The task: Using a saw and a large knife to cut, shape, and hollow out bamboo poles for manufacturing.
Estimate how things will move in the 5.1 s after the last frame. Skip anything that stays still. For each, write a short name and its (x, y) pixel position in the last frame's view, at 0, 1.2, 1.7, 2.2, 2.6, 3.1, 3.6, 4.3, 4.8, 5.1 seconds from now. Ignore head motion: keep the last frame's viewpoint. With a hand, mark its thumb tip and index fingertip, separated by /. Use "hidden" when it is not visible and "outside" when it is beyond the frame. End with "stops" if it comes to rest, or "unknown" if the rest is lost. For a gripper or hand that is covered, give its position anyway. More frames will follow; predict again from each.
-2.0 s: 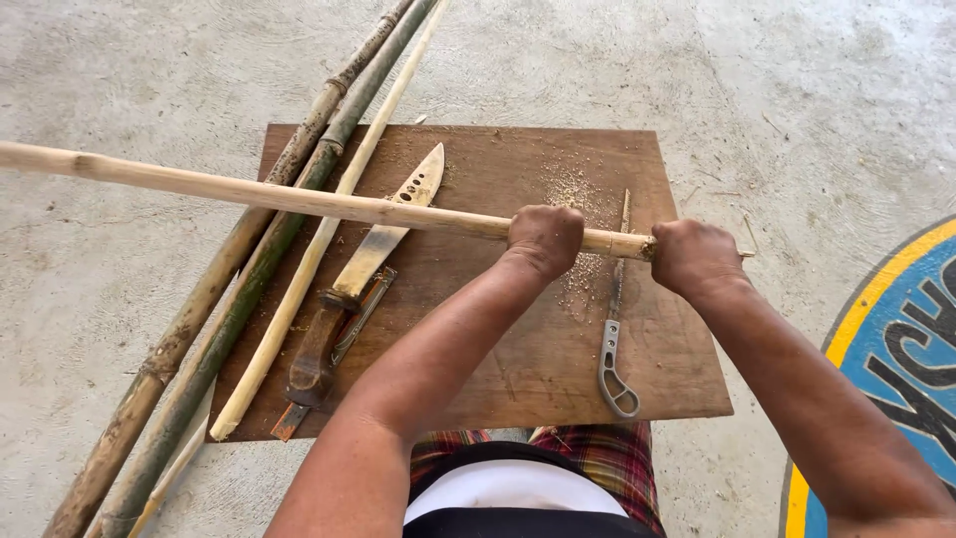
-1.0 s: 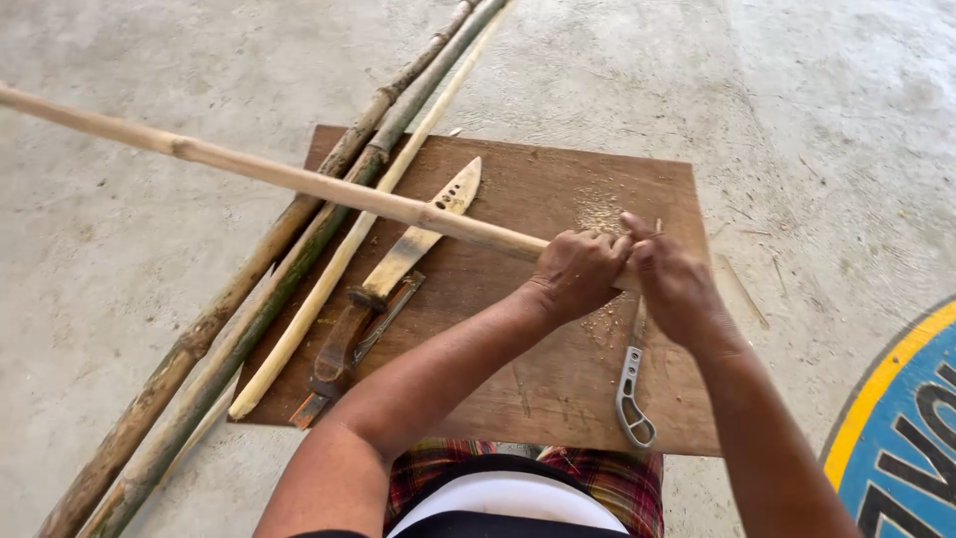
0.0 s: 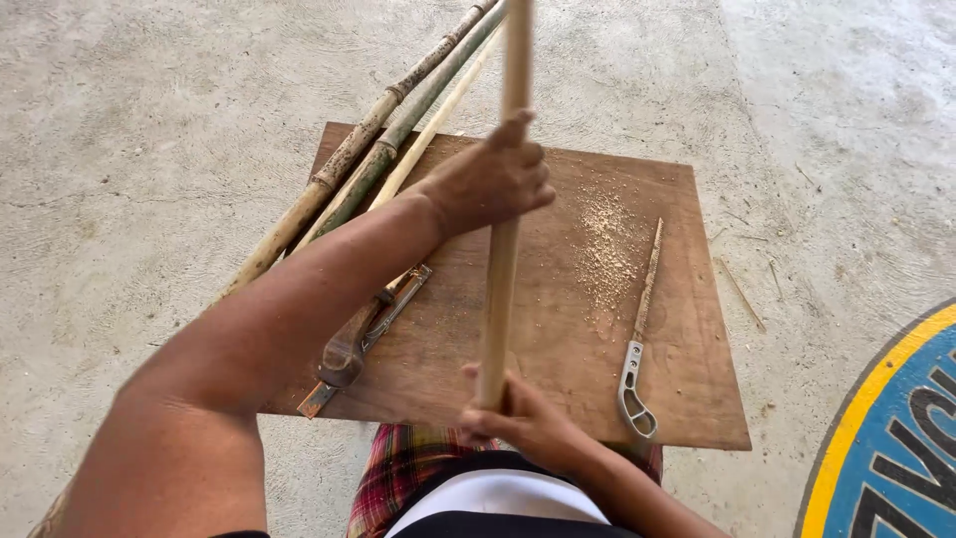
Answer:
thick peeled bamboo pole: (506, 224) (446, 317) (370, 260) (398, 253) (402, 248) (396, 246) (401, 246) (386, 246) (400, 250) (406, 244)
thin pale bamboo strip: (400, 172) (400, 172) (400, 172) (400, 172) (400, 172) (400, 172) (400, 172) (382, 192) (385, 194) (390, 189)
narrow saw with gray handle: (638, 333) (638, 333) (638, 333) (638, 333) (640, 340) (690, 383) (622, 371) (611, 359) stops
left hand: (515, 168)/(519, 179) (290, 381)/(375, 408) (217, 268)/(254, 225) (304, 268)/(338, 242) (355, 247)/(367, 222) (390, 254)/(385, 232) (394, 260)/(383, 232) (294, 343)/(279, 326) (280, 365)/(275, 330) (285, 352)/(271, 333)
right hand: (471, 414)/(467, 376) (484, 329)/(481, 268) (393, 265)/(412, 243) (477, 307)/(481, 268) (601, 396)/(616, 348) (715, 441)/(711, 376) (650, 410)/(637, 361) (505, 262)/(503, 215) (501, 258)/(504, 225) (487, 253)/(501, 218)

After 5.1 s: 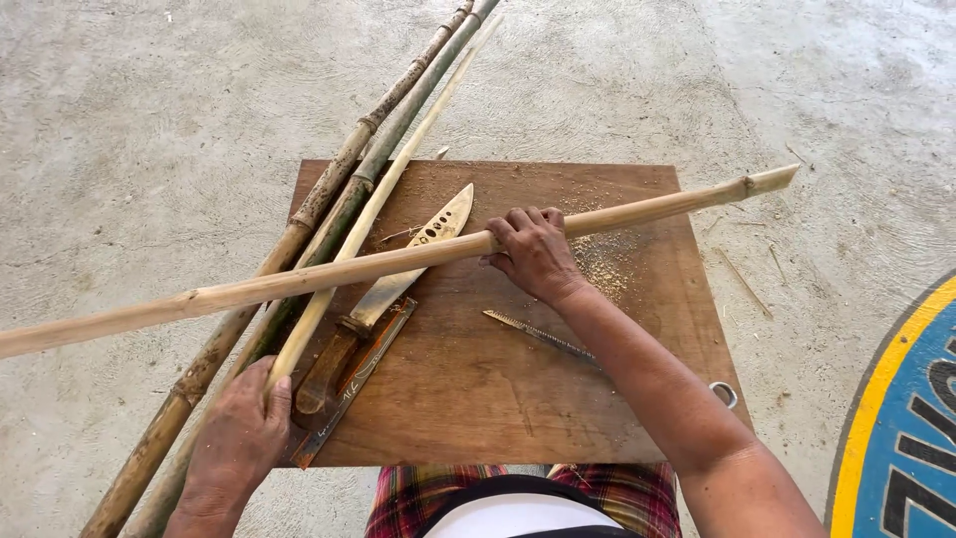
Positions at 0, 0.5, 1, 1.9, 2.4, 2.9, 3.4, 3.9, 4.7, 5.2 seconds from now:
thick peeled bamboo pole: (396, 262) (414, 235) (512, 120) (490, 250) (488, 245) (494, 234) (483, 230) (464, 226) (456, 234) (478, 236)
thin pale bamboo strip: (373, 209) (379, 204) (303, 162) (321, 149) (600, 197) (513, 223) (478, 215) (458, 208) (450, 217) (476, 218)
left hand: (284, 380)/(271, 361) (286, 377)/(261, 360) (260, 369)/(273, 360) (210, 331)/(182, 309) (298, 309)/(280, 279) (143, 243)/(105, 225) (81, 226)/(101, 214) (102, 227)/(105, 213) (96, 246)/(81, 232) unknown
right hand: (479, 263)/(490, 226) (480, 244)/(498, 216) (591, 183)/(617, 169) (587, 270)/(594, 239) (667, 187)/(684, 154) (597, 230)/(620, 215) (556, 236)/(569, 217) (527, 230)/(545, 211) (522, 236)/(537, 215) (520, 242)/(530, 213)

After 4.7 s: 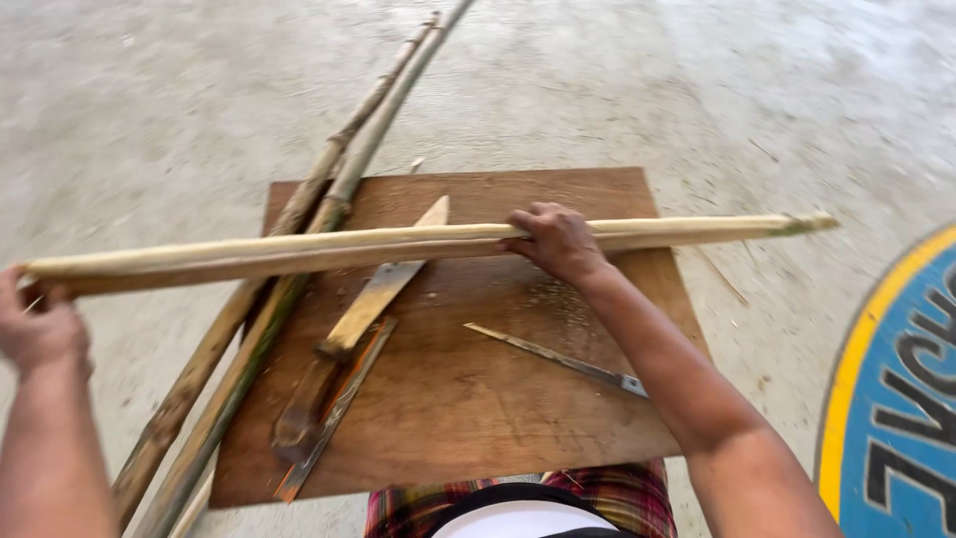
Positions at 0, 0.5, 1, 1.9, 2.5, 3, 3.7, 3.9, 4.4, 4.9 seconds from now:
thick peeled bamboo pole: (433, 250) (455, 250) (435, 256) (480, 289) (480, 284) (478, 311) (487, 344) (488, 344) (481, 357) (442, 391)
thin pale bamboo strip: (426, 233) (478, 232) (432, 238) (406, 261) (371, 272) (228, 228) (300, 265) (302, 261) (308, 254) (322, 254)
right hand: (499, 248)/(512, 226) (497, 254)/(505, 224) (496, 246)/(503, 225) (469, 254)/(478, 219) (465, 307)/(453, 272) (474, 323)/(453, 301) (477, 365)/(451, 345) (471, 371)/(446, 350) (464, 380)/(440, 360) (384, 441)/(358, 429)

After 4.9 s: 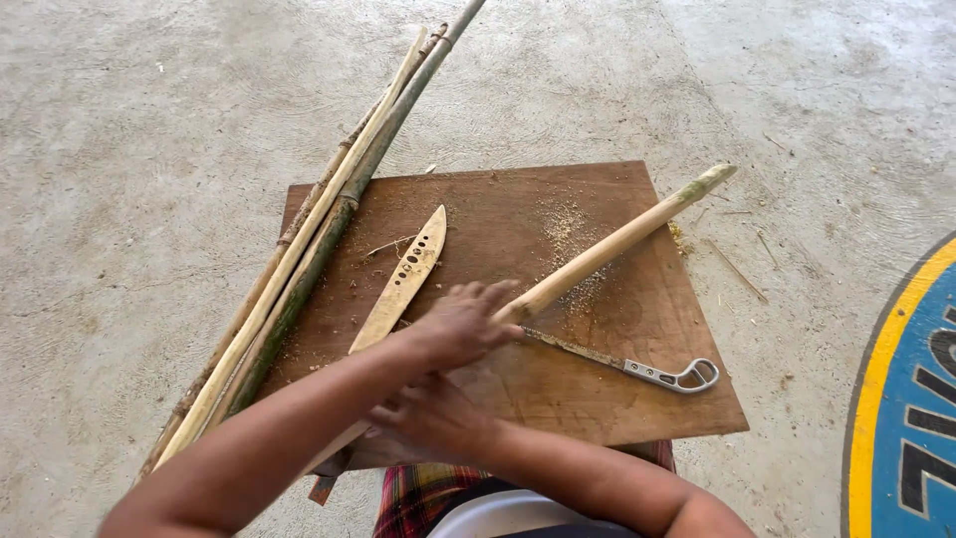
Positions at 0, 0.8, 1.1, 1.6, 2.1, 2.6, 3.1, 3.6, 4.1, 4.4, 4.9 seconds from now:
thick peeled bamboo pole: (433, 374) (471, 334) (476, 336) (387, 254) (371, 275) (373, 263) (417, 287) (405, 295) (454, 330) (469, 340) (480, 357)
narrow saw with gray handle: (615, 363) (665, 359) (762, 340) (456, 306) (315, 300) stops
large knife with perforated blade: (382, 317) (382, 317) (382, 317) (382, 317) (375, 323) (397, 274) (606, 315) (575, 346) (627, 257) (578, 271) (634, 247)
left hand: (514, 328)/(509, 286) (486, 355)/(473, 348) (491, 357)/(471, 357) (415, 269)/(399, 267) (397, 285)/(372, 280) (400, 271)/(376, 271) (435, 299)/(424, 292) (427, 316)/(407, 310) (481, 344)/(452, 323) (489, 356)/(458, 339) (497, 373)/(465, 347)
right hand: (378, 420)/(354, 408) (678, 401)/(687, 354) (755, 377)/(770, 335) (448, 351)/(460, 298) (340, 485)/(301, 435) (377, 399)/(347, 383) (721, 388)/(701, 380) (638, 409)/(588, 412) (659, 326)/(679, 299) (630, 311)/(653, 295) (662, 298)/(674, 287)

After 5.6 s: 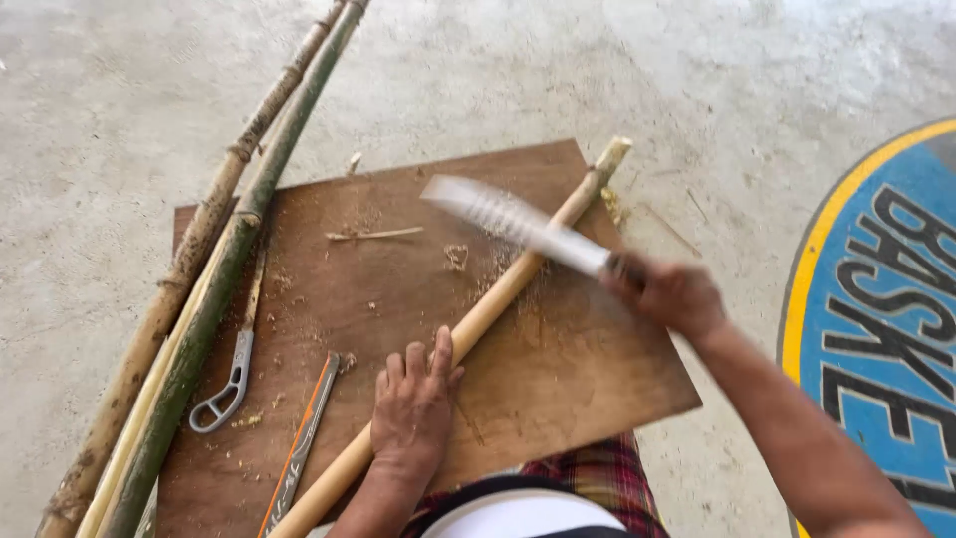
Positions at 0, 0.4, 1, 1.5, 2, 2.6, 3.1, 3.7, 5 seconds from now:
thick peeled bamboo pole: (448, 351) (452, 343) (453, 352) (448, 342) (448, 344) (451, 340) (452, 341) (442, 343) (444, 332)
large knife with perforated blade: (556, 242) (581, 197) (553, 249) (586, 185) (530, 262) (572, 207) (541, 232) (568, 213) (526, 229)
left hand: (460, 374)/(442, 329) (459, 369)/(447, 323) (456, 369)/(450, 322) (454, 364)/(441, 325) (450, 356)/(437, 324) (450, 357)/(435, 322) (455, 365)/(439, 321) (444, 338)/(421, 346) (445, 329)/(423, 343)
right hand: (611, 271)/(622, 254) (615, 255)/(628, 234) (612, 264)/(619, 239) (617, 241)/(629, 221) (596, 276)/(601, 252) (605, 250)/(613, 231) (598, 251)/(602, 238) (597, 264)/(621, 253) (585, 251)/(605, 246)

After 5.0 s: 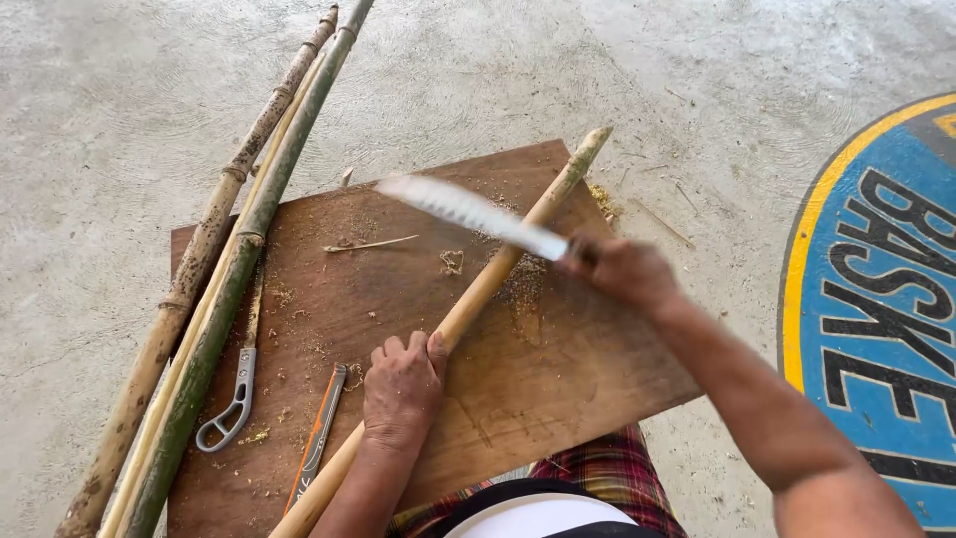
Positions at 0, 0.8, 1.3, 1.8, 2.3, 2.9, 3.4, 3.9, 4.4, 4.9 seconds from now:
large knife with perforated blade: (517, 233) (548, 183) (533, 209) (550, 171) (499, 238) (473, 261) (513, 212) (534, 194) (529, 234) (525, 214)
left hand: (441, 338)/(421, 353) (441, 339)/(418, 355) (444, 341)/(420, 358) (444, 340)/(421, 353) (429, 330)/(414, 348) (420, 330)/(409, 348) (425, 333)/(413, 350) (431, 335)/(415, 351) (427, 337)/(414, 351) (418, 328)/(412, 343)
right hand: (577, 252)/(597, 246) (576, 216)/(596, 202) (581, 236)/(596, 218) (581, 209)/(606, 196) (547, 262)/(567, 250) (531, 281)/(542, 259) (544, 258)/(562, 241) (556, 243)/(577, 225) (579, 257)/(593, 243) (583, 237)/(601, 232)

